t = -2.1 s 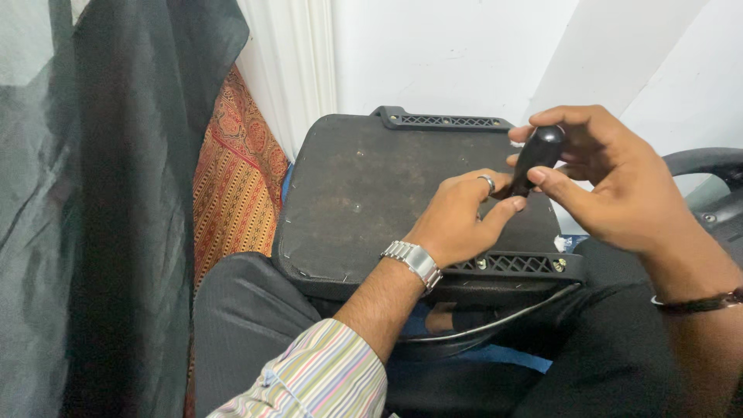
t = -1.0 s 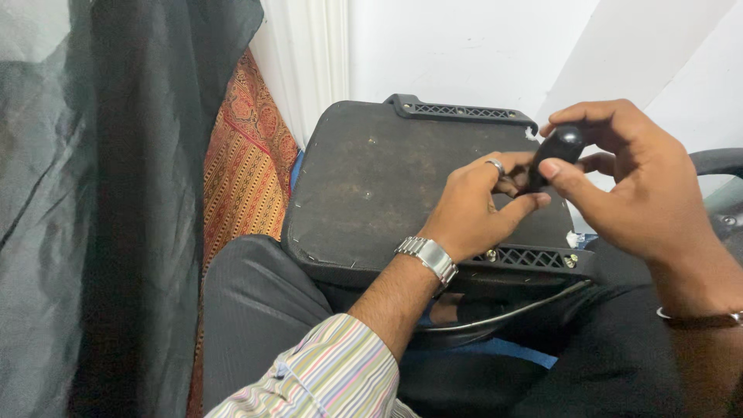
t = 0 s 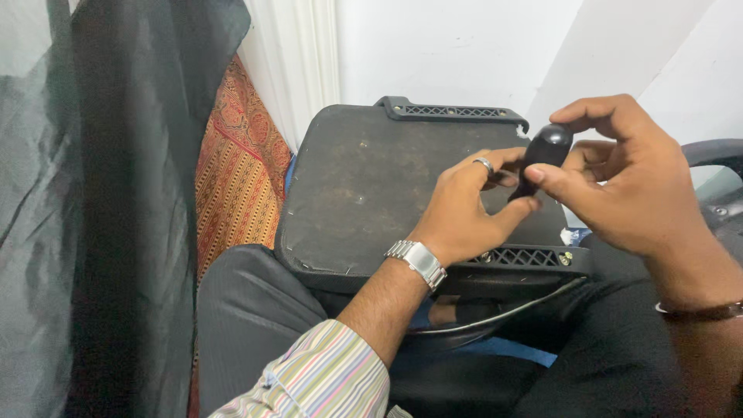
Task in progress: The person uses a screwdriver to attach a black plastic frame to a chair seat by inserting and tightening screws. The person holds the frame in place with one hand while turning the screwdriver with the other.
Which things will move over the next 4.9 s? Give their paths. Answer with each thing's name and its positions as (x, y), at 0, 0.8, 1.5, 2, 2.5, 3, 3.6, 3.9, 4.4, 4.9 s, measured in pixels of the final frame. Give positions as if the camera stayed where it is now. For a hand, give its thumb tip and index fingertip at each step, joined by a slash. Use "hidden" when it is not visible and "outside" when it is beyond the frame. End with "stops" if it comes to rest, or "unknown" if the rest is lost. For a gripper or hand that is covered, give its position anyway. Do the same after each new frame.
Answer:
black-handled screwdriver: (537, 164) (548, 163) (554, 161) (561, 164) (551, 165) (567, 170) (557, 168) (563, 166) (543, 172) (546, 171)
left hand: (535, 203)/(529, 152) (538, 193)/(545, 145) (541, 200)/(545, 153) (544, 203)/(541, 149) (536, 198)/(543, 155) (543, 206)/(544, 163) (542, 205)/(542, 143) (545, 206)/(545, 146) (544, 207)/(538, 153) (543, 207)/(538, 161)
right hand: (536, 171)/(559, 121) (557, 161)/(568, 114) (550, 175)/(562, 122) (551, 173)/(565, 131) (550, 176)/(561, 134) (547, 177)/(559, 134) (545, 178)/(555, 131) (542, 179)/(550, 137) (541, 181)/(554, 127) (546, 182)/(550, 129)

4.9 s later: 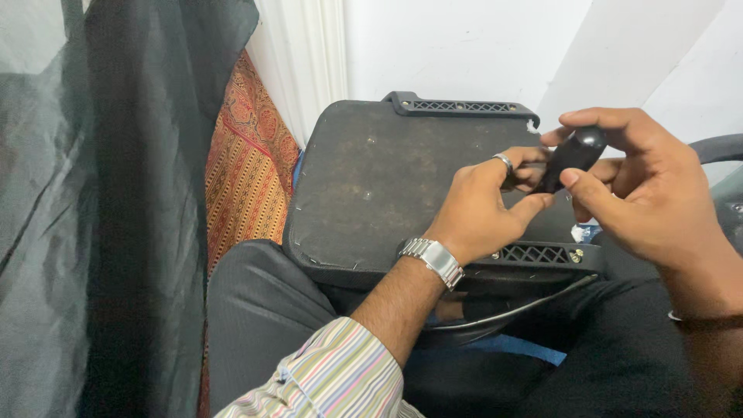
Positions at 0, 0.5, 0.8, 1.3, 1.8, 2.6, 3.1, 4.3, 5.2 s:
black-handled screwdriver: (562, 165) (566, 165) (564, 161) (564, 165) (564, 162) (569, 170) (553, 168) (555, 159) (546, 170)
left hand: (558, 202)/(553, 155) (556, 204)/(548, 157) (553, 197)/(550, 150) (560, 200)/(549, 149) (556, 199)/(555, 152) (557, 208)/(549, 162) (557, 202)/(543, 150) (547, 194)/(543, 157) (500, 258)/(497, 248)
right hand: (563, 176)/(567, 122) (563, 178)/(571, 122) (565, 176)/(574, 113) (556, 181)/(574, 128) (561, 176)/(581, 121) (557, 182)/(579, 123) (548, 184)/(572, 122) (550, 172)/(569, 117) (544, 181)/(563, 116)

